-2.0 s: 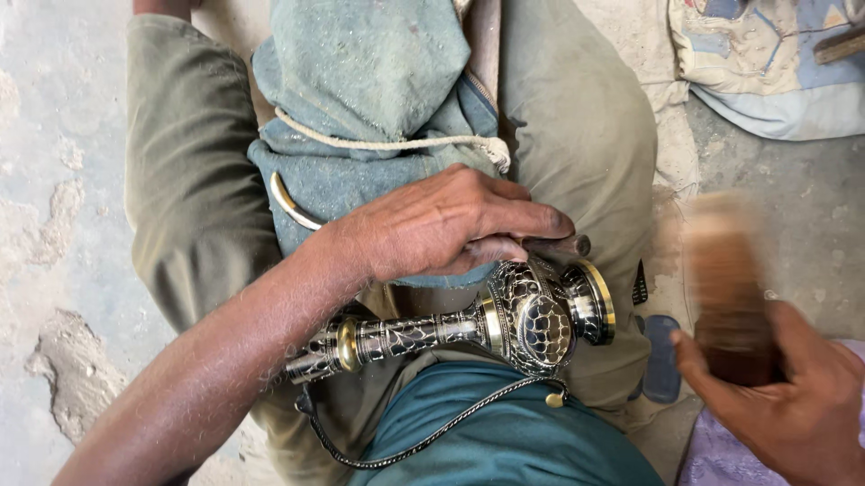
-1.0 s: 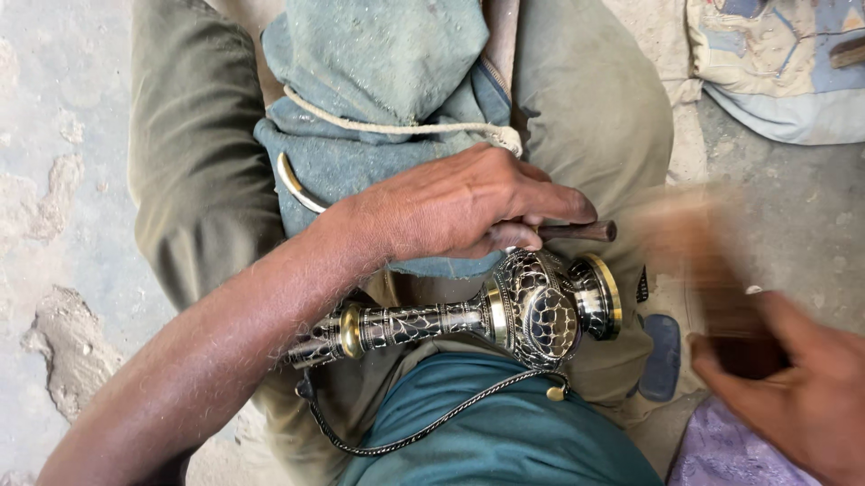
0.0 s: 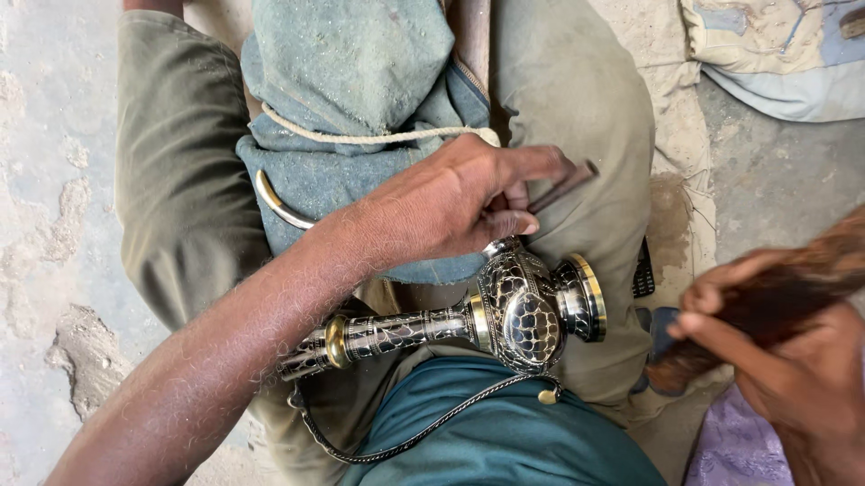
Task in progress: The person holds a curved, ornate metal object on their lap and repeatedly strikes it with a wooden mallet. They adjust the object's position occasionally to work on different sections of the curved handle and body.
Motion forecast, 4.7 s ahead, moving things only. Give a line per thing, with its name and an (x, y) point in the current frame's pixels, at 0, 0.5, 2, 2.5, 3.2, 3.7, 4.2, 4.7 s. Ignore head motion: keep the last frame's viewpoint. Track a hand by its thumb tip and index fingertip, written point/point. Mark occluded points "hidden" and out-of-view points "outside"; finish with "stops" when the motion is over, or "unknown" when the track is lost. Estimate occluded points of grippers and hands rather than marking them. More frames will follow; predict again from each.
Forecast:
wooden mallet stick: (777, 300) (721, 206) (813, 194) (809, 308) (767, 188) (682, 219) (718, 193) (742, 187)
right hand: (700, 324)/(738, 277) (717, 276)/(728, 235) (745, 260)/(764, 225) (756, 291)/(809, 265) (717, 267)/(725, 241) (709, 273)/(711, 245) (700, 268)/(701, 238) (714, 269)/(724, 223)

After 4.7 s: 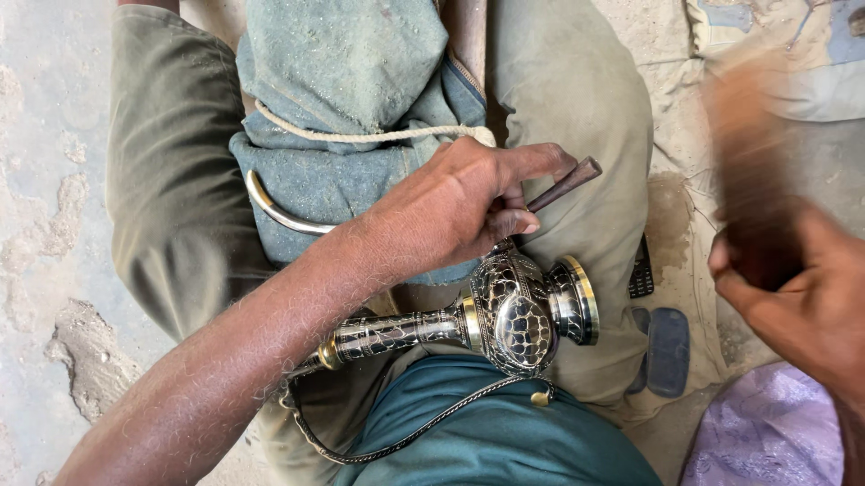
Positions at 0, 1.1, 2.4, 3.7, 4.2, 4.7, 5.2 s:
wooden mallet stick: (754, 182) (773, 186) (810, 239) (709, 212) (726, 196) (820, 188) (818, 188)
left hand: (537, 216)/(573, 161) (537, 224)/(572, 166) (538, 221)/(568, 152) (540, 228)/(586, 157) (543, 227)/(588, 149) (535, 230)/(577, 154) (542, 227)/(587, 149)
right hand: (722, 266)/(734, 219) (716, 264)/(727, 225) (727, 271)/(764, 229) (713, 288)/(711, 248) (707, 284)/(710, 251) (730, 266)/(745, 223) (727, 272)/(737, 234)

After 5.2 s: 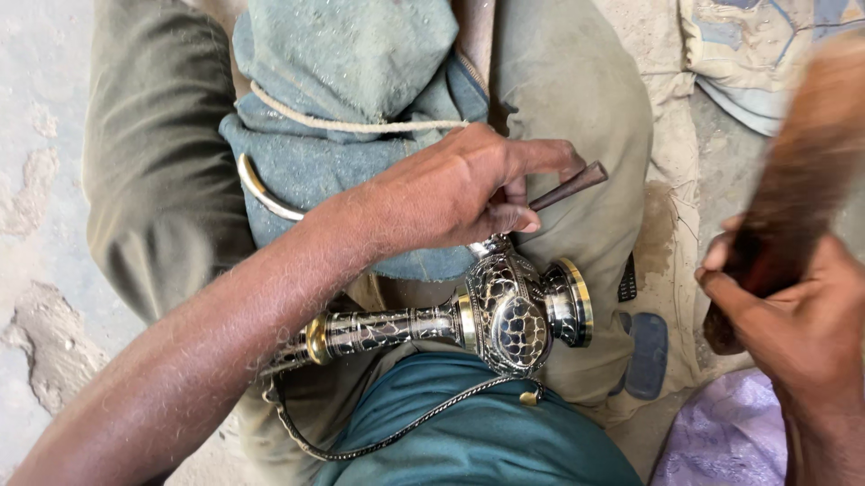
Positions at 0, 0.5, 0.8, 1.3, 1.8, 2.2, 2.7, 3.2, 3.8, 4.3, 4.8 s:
wooden mallet stick: (795, 196) (695, 210) (709, 205) (720, 218) (779, 231) (770, 260) (780, 262) (718, 222) hidden hidden hidden
small metal chisel: (565, 189) (565, 190) (563, 193) (568, 202) (566, 211) (574, 217) (512, 178) (442, 166) (217, 398) (302, 423) hidden
left hand: (540, 226)/(586, 150) (533, 226)/(578, 150) (535, 231)/(584, 159) (540, 239)/(592, 176) (534, 247)/(598, 189) (532, 244)/(607, 194) (480, 212)/(522, 156) (450, 210)/(439, 159) (262, 402)/(249, 380) (322, 404)/(308, 407) (327, 420)/(283, 422)
right hand: (709, 273)/(720, 237) (699, 281)/(696, 244) (702, 281)/(711, 247) (705, 291)/(713, 257) (688, 291)/(711, 261) (688, 294)/(715, 271) (680, 274)/(719, 258) (652, 273)/(675, 236) (584, 291)/(583, 275) (626, 271)/(636, 251) (593, 270)/(608, 250)

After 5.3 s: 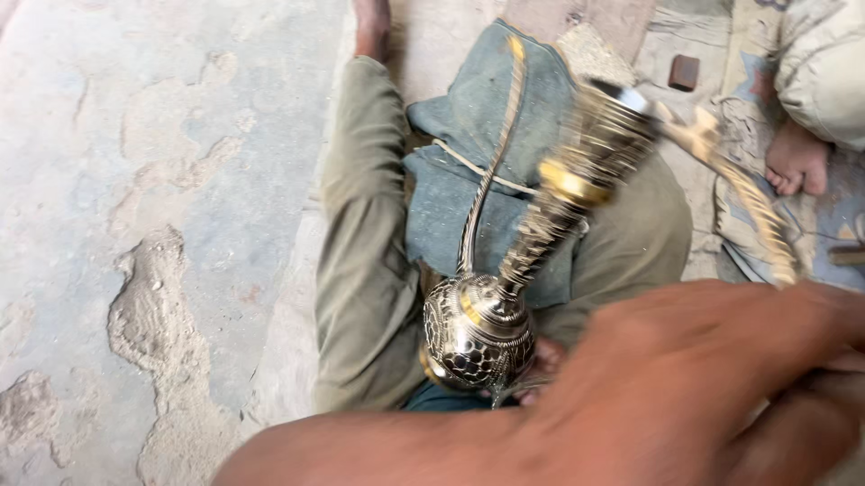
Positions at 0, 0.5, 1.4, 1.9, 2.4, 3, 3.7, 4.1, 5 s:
ornate black and brass ewer: (503, 300) (436, 316) (450, 289) (442, 285) stops
wooden mallet stick: hidden hidden hidden hidden hidden (677, 311) (726, 314) (696, 298) (576, 214)
small metal chisel: hidden hidden (353, 326) (344, 237) (390, 167) (453, 174) (469, 157) (459, 157) (457, 169)
left hand: (797, 432)/(847, 367) (600, 440)/(641, 420) (380, 308)/(366, 318) (346, 250)/(351, 223) (405, 203)/(399, 178) (452, 207)/(458, 171) (457, 191)/(473, 148) (455, 188)/(458, 159) (451, 189)/(464, 158)
right hand: (555, 345)/(541, 325) (567, 377)/(551, 359) (598, 320)/(598, 316) (596, 322)/(597, 321) (587, 320)/(593, 327) (644, 337)/(649, 314) (730, 315)/(712, 284) (654, 299)/(684, 254) (596, 258)/(597, 191)

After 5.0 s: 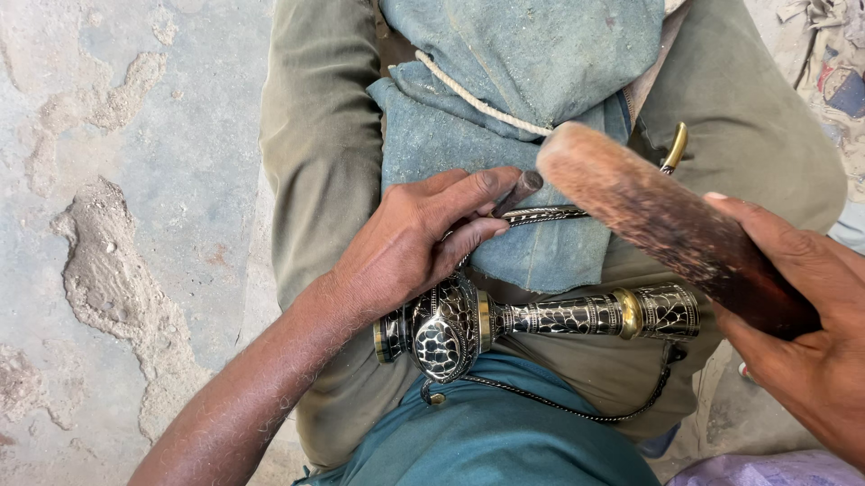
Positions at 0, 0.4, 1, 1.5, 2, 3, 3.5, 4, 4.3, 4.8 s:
wooden mallet stick: (683, 232) (732, 204) (701, 220) (676, 222) (713, 201) (703, 219) (721, 183) (667, 226) (745, 162) (738, 164)
right hand: (707, 298)/(724, 204) (713, 281)/(734, 207) (709, 279)/(717, 199) (704, 272)/(712, 212) (719, 281)/(730, 201) (703, 277)/(722, 196) (701, 252)/(751, 163) (704, 277)/(697, 204) (706, 270)/(702, 198) (704, 261)/(746, 199)

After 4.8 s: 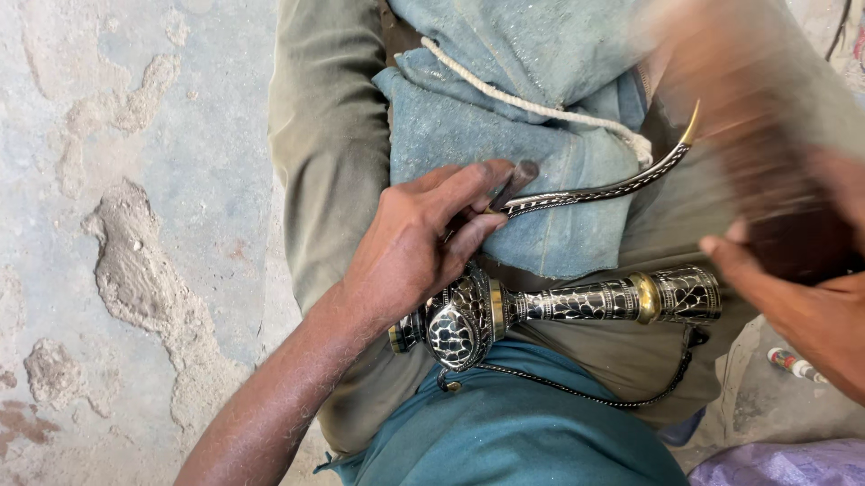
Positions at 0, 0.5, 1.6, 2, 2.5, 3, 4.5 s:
wooden mallet stick: (757, 149) (681, 207) (815, 152) (681, 201) (673, 233) (836, 365) outside
small metal chisel: (514, 185) (510, 190) (520, 193) (509, 198) (503, 209) (509, 162) (524, 137)
left hand: (506, 218)/(514, 166) (505, 220)/(512, 171) (503, 226)/(514, 176) (499, 226)/(513, 169) (496, 229)/(510, 182) (507, 204)/(504, 162) (510, 188)/(530, 112)
right hand: (719, 251)/(766, 185) (726, 274)/(723, 193) (720, 269)/(735, 251) (717, 270)/(742, 223) (721, 286)/(757, 225) (777, 284)/(804, 237) (795, 268)/(852, 215)

